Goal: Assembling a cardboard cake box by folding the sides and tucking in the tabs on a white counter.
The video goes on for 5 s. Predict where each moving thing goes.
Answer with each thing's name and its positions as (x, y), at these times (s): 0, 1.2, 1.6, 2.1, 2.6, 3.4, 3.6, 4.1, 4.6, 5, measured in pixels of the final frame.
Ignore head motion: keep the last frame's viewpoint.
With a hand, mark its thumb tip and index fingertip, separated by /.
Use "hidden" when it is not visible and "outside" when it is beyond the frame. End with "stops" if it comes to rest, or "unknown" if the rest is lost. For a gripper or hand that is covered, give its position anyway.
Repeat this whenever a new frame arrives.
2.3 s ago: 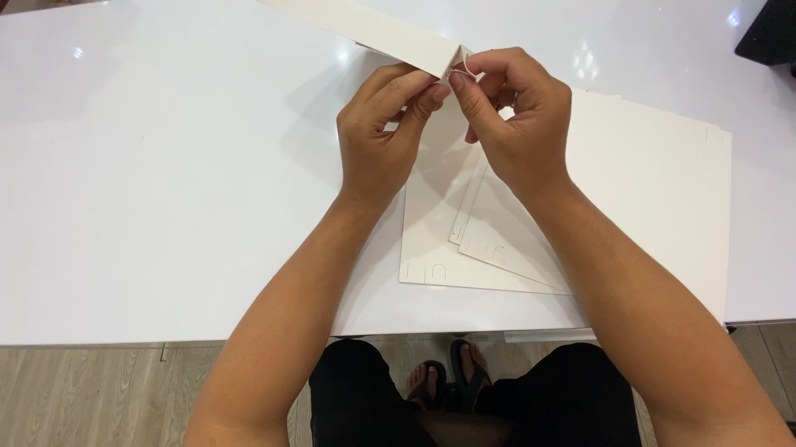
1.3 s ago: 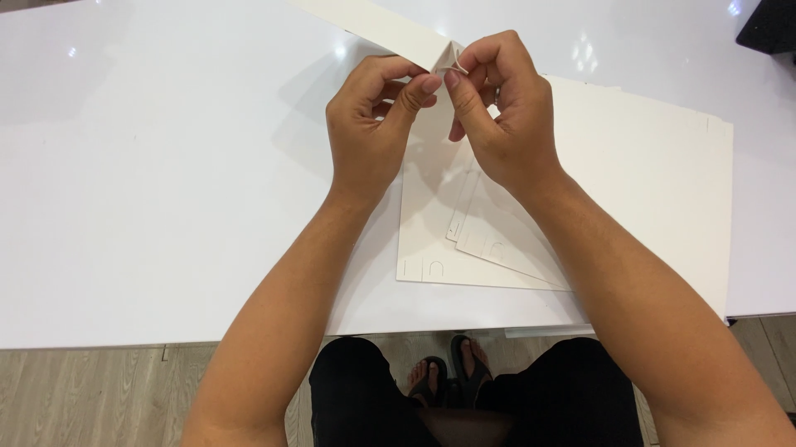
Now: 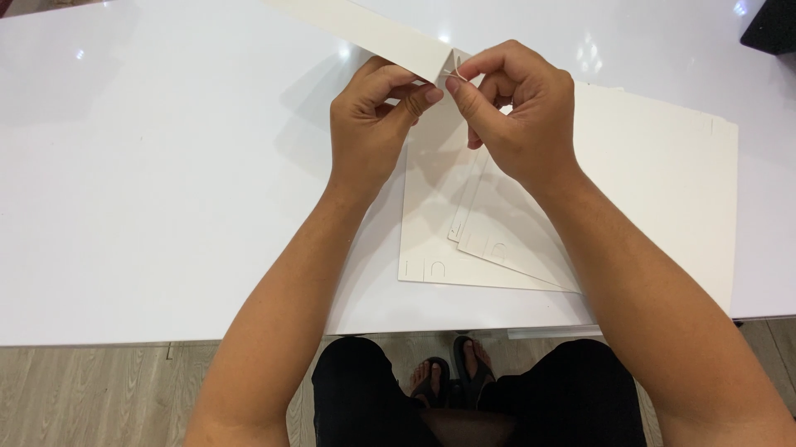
white cardboard cake box tray: (371, 35) (414, 40) (367, 33) (350, 30) (334, 27) (341, 25) (328, 26) (340, 30) (431, 13) (388, 8)
left hand: (438, 90)/(428, 93) (418, 88)/(419, 96) (426, 89)/(427, 94) (418, 98)/(440, 79) (412, 74)/(417, 70) (426, 85)/(433, 77) (414, 73)/(412, 72) (423, 93)/(425, 89) (447, 103)/(440, 69) (446, 88)/(441, 48)
right hand: (449, 80)/(462, 90) (439, 91)/(458, 105) (451, 79)/(459, 81) (451, 76)/(455, 79) (455, 72)/(454, 73) (444, 85)/(445, 83) (443, 80)/(449, 81) (452, 83)/(454, 90) (449, 80)/(445, 90) (473, 64)/(473, 69)

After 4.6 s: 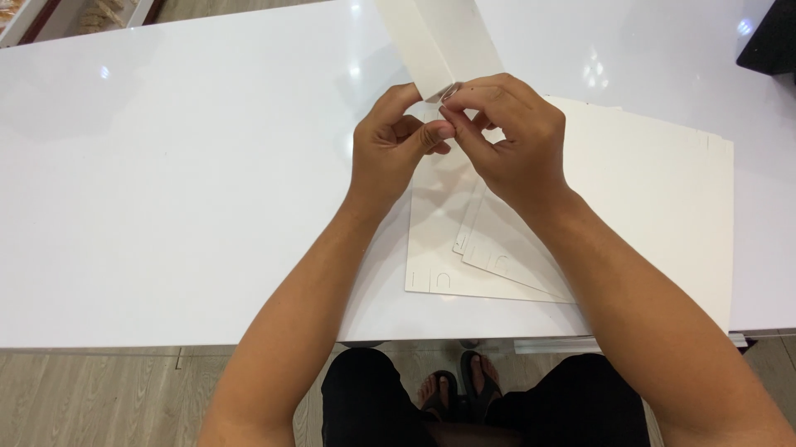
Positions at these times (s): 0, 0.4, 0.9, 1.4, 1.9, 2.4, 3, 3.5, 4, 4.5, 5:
white cardboard cake box tray: (435, 43) (397, 39) (386, 43) (386, 47) (376, 68) (346, 69) (390, 76) (388, 87) (382, 89) stops
left hand: (451, 124)/(444, 93) (449, 110)/(446, 73) (439, 105)/(434, 106) (418, 100)/(432, 97) (441, 108)/(439, 90) (437, 109)/(442, 98) (430, 112)/(438, 98) (430, 136)/(433, 144) (430, 139)/(429, 142) (431, 148)/(428, 147) (423, 146)/(422, 145)
right hand: (452, 102)/(448, 112) (475, 88)/(474, 93) (455, 101)/(463, 113) (441, 109)/(452, 117) (447, 96)/(456, 107) (449, 98)/(458, 106) (444, 102)/(461, 69) (446, 134)/(451, 138) (452, 136)/(445, 135) (447, 140)/(441, 140) (444, 144)/(439, 141)

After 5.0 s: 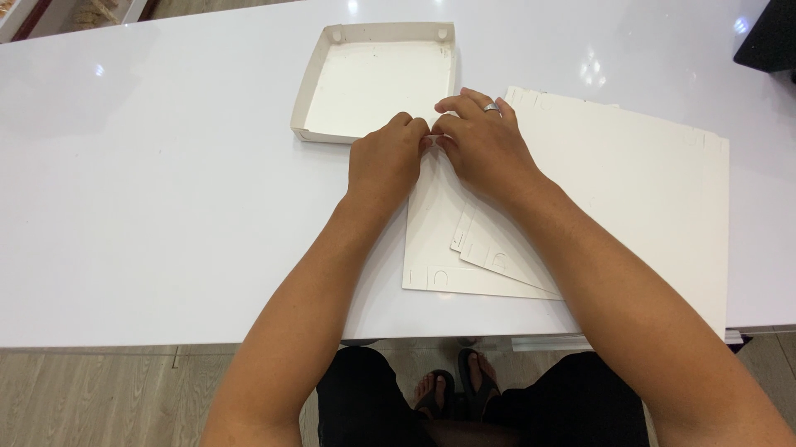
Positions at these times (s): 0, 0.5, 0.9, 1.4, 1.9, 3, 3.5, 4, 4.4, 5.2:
white cardboard cake box tray: (377, 81) (380, 82) (375, 84) (376, 85) (374, 84) (417, 24) (424, 23) (422, 48) (417, 51) (418, 80)
left hand: (421, 143)/(420, 142) (418, 136)/(420, 142) (426, 137)/(425, 144) (421, 149)/(424, 147) (422, 147)/(423, 141) (330, 70)/(315, 43) (351, 80)/(336, 55) (358, 78)/(346, 81) (325, 59)/(276, 20) (288, 60)/(297, 63)
right hand: (442, 141)/(437, 138) (444, 135)/(442, 142) (438, 139)/(441, 143) (442, 140)/(435, 138) (443, 142)/(435, 140) (502, 84)/(495, 78) (515, 75)/(509, 51) (534, 78)/(553, 24) (545, 80)/(545, 34) (535, 55)/(539, 55)

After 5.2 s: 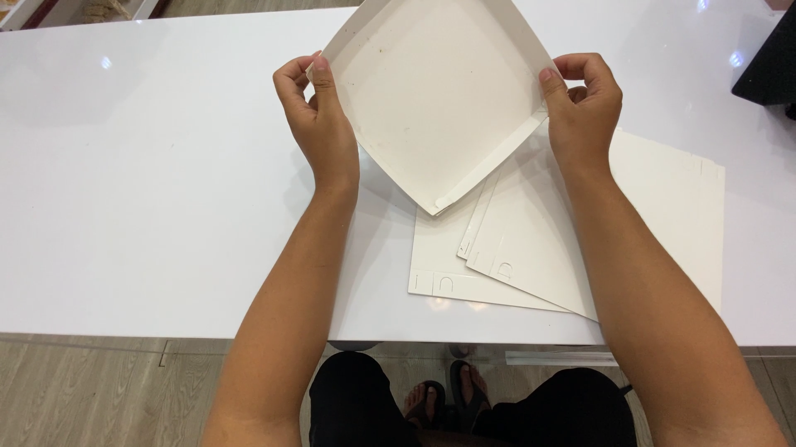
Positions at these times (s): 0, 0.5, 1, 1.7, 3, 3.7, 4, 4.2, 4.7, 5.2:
white cardboard cake box tray: (435, 89) (451, 95) (458, 99) (459, 83) (457, 170) (455, 174) (452, 174) (453, 174) (456, 173) (470, 170)
left hand: (314, 63)/(320, 66) (340, 72)/(344, 64) (347, 85)/(351, 79) (350, 87)/(359, 80) (361, 108)/(382, 87) (372, 102)/(385, 101) (362, 101)/(386, 109) (359, 103)/(382, 113) (367, 99)/(382, 93) (375, 67)/(406, 66)
right hand: (547, 73)/(550, 74) (558, 78)/(561, 73) (557, 81)/(564, 75) (552, 82)/(588, 26) (534, 93)/(541, 91) (533, 95)/(540, 95) (531, 104)/(537, 96) (532, 100)/(539, 95) (533, 96)/(540, 94) (536, 92)/(518, 59)

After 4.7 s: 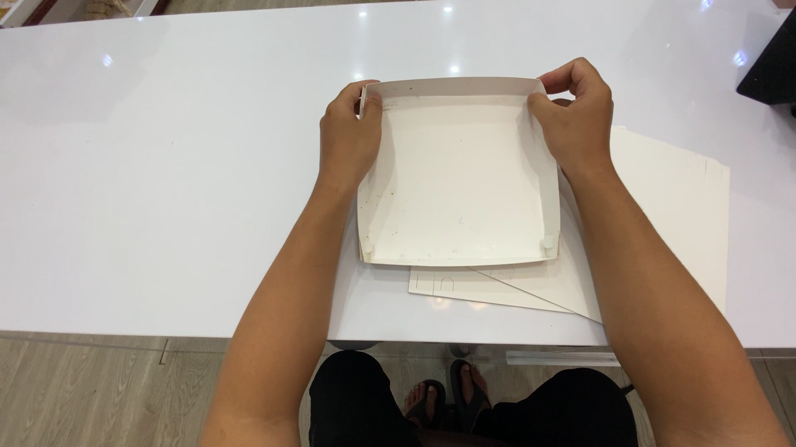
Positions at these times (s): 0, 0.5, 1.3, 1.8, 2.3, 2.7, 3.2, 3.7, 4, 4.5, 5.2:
white cardboard cake box tray: (458, 173) (472, 170) (471, 174) (473, 166) (447, 94) (444, 93) (456, 99) (454, 91) (462, 82) (459, 75) (454, 73)
left hand: (368, 97)/(384, 91) (376, 65)/(407, 63) (382, 78)/(407, 85) (384, 74)/(382, 68) (362, 85)/(376, 72) (359, 83)/(372, 72) (360, 83)/(377, 97) (361, 63)/(373, 65) (365, 60)/(364, 101) (348, 57)/(356, 102) (339, 61)/(360, 90)
right hand: (536, 95)/(544, 93) (540, 90)/(522, 57) (535, 104)/(529, 84) (544, 91)/(535, 73) (526, 81)/(521, 78) (514, 84)/(542, 74) (512, 72)/(510, 73) (528, 72)/(522, 63) (549, 58)/(541, 42) (560, 54)/(542, 43) (547, 57)/(551, 29)

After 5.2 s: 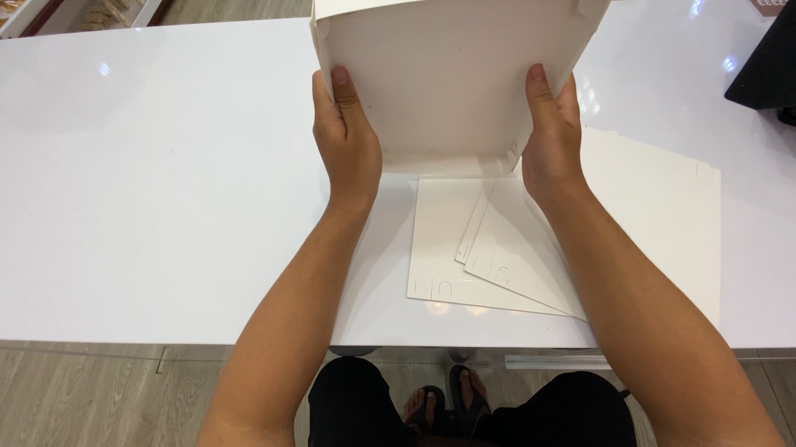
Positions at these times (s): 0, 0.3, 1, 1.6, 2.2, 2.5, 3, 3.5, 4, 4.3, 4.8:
white cardboard cake box tray: (448, 82) (427, 89) (431, 91) (462, 69) (423, 93) (377, 86) (367, 110) (369, 111) (330, 99) (331, 94) (325, 94)
flat white die-cut cardboard sheet: (599, 232) (599, 232) (599, 232) (599, 232) (599, 232) (599, 232) (599, 232) (595, 227) (599, 204) (607, 195) (626, 176)
left hand: (336, 72)/(357, 99) (303, 80)/(324, 65) (312, 85)/(333, 97) (347, 70)/(366, 88) (338, 81)/(345, 94) (299, 91)/(308, 98) (277, 89)/(264, 88) (421, 149)/(432, 129) (360, 138)/(368, 135) (356, 133)/(369, 130) (388, 121)/(404, 111)
right hand: (537, 67)/(541, 39) (513, 86)/(519, 53) (492, 92)/(520, 53) (551, 69)/(566, 99) (542, 69)/(531, 54) (507, 125)/(520, 105) (493, 130)/(514, 101) (622, 165)/(635, 133) (617, 114)/(624, 85) (620, 98)/(625, 71) (641, 71)/(660, 44)

